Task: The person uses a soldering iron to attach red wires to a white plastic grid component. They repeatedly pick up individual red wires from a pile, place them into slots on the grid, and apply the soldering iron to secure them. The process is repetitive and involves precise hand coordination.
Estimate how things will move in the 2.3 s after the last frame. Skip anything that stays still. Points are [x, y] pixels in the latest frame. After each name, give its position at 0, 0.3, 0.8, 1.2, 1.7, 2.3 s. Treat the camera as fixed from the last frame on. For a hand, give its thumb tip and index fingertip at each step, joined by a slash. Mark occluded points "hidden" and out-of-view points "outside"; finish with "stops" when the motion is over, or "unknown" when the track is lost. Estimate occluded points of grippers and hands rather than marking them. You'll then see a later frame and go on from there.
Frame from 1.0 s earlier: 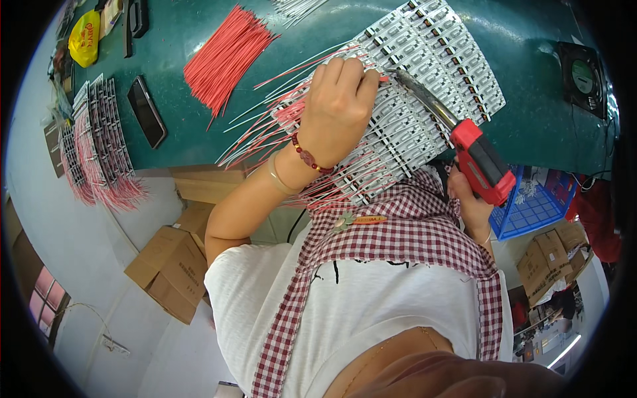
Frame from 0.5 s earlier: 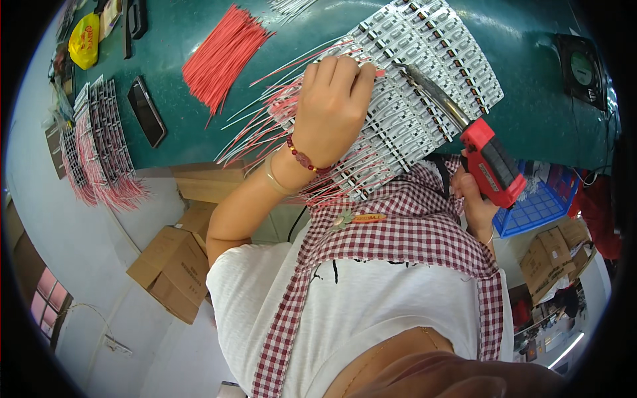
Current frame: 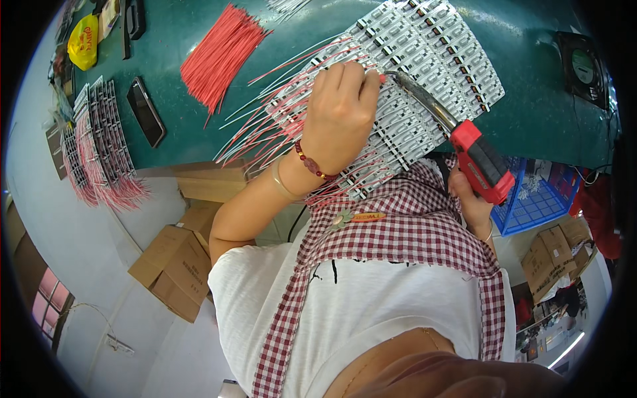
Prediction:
red and black soldering iron: [465, 137] [476, 140] [466, 139] [481, 145] [470, 147] [474, 148]
right hand: [449, 177]/[452, 166] [455, 181]/[458, 167] [450, 178]/[452, 166] [460, 183]/[458, 183] [452, 183]/[451, 178] [454, 185]/[454, 177]

